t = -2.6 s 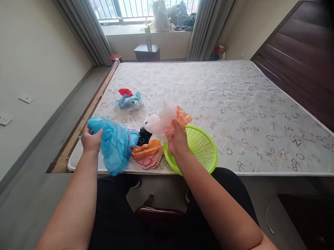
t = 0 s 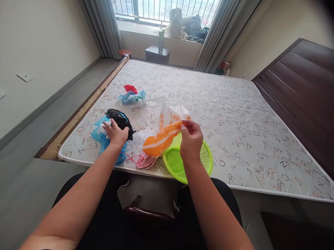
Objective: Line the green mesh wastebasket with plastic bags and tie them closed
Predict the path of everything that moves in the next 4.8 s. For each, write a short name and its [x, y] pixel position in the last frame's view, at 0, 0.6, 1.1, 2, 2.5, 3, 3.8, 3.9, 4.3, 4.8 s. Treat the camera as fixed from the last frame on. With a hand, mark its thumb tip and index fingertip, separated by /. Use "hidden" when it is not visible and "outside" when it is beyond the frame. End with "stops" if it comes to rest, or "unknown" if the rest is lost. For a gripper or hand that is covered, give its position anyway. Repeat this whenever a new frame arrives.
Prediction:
large white carrier bag with orange print: [163, 133] [152, 132] [146, 117] [183, 122] [183, 137] [182, 145] [186, 150] [188, 148] [185, 147] [188, 147]
black plastic bag: [120, 121] [156, 130] stops
left hand: [128, 129]/[113, 121] [137, 127]/[145, 137] [137, 130]/[136, 122] [153, 125]/[151, 118] [175, 147]/[173, 142] unknown
right hand: [183, 126]/[183, 122] [167, 132]/[166, 129] [169, 126]/[171, 125] [214, 139]/[215, 137] unknown

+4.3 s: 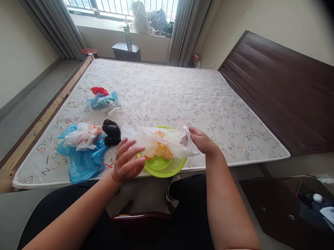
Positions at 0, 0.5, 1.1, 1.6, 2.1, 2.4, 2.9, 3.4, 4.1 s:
large white carrier bag with orange print: [158, 142] [161, 142] [156, 143] [161, 150] [158, 134] [158, 136] [161, 141] [162, 136] [154, 137]
green mesh wastebasket: [163, 156] [163, 156] [163, 156] [163, 156] [163, 156] [163, 156] [163, 156] [163, 132] [153, 136]
left hand: [147, 158]/[138, 151] [147, 148]/[147, 150] [153, 157]/[153, 158] [151, 181]/[156, 171] [148, 156]/[149, 156] [146, 154]/[151, 153] [147, 157]/[145, 156] [141, 144]/[139, 145] [138, 142]/[133, 131]
right hand: [185, 133]/[184, 134] [185, 127]/[186, 130] [167, 143]/[162, 147] [173, 153]/[173, 138] [154, 152]/[147, 152] [165, 159]/[164, 155] [168, 157]/[176, 164] [179, 136]/[182, 133] [171, 138]/[173, 130]

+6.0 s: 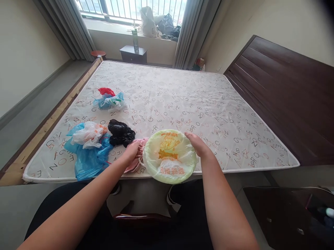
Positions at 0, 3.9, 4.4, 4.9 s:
left hand: [143, 140]/[143, 145] [149, 151]/[154, 146] [152, 154]/[153, 145] [148, 152]/[151, 141]
right hand: [183, 134]/[181, 136] [170, 143]/[169, 147] [158, 163]/[158, 164] [162, 167]/[163, 166]

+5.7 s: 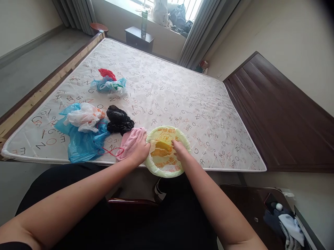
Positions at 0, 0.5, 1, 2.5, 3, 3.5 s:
large white carrier bag with orange print: [165, 149] [167, 148] [165, 148] [163, 147] [165, 145] [172, 141]
green mesh wastebasket: [168, 151] [167, 152] [164, 153] [163, 153] [162, 151] [171, 143]
left hand: [150, 143]/[153, 136] [151, 143]/[153, 134] [151, 144]/[154, 136] [152, 143]/[153, 137] [152, 143]/[153, 135] [142, 129]/[144, 129]

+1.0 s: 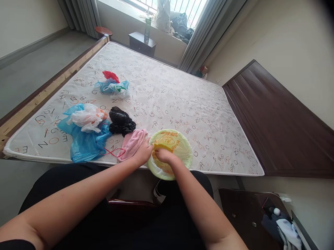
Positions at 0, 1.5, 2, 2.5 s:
large white carrier bag with orange print: [169, 149] [167, 148] [168, 147] [176, 143]
green mesh wastebasket: [169, 154] [167, 154] [167, 152] [176, 145]
left hand: [153, 145]/[156, 138] [154, 145]/[155, 139] [154, 145]/[155, 137] [145, 131]/[147, 131]

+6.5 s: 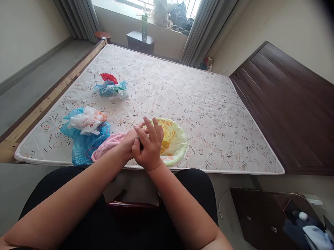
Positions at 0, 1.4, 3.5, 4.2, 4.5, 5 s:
large white carrier bag with orange print: [170, 140] [170, 140] [162, 138] [158, 137] [158, 138] [155, 140]
green mesh wastebasket: [168, 142] [168, 142] [168, 142] [168, 142] [160, 141] [158, 144]
right hand: [134, 141]/[132, 127] [141, 134]/[141, 140] [190, 134]/[190, 135] [181, 134]/[182, 125] [178, 138]/[175, 133] [175, 139]/[173, 137]

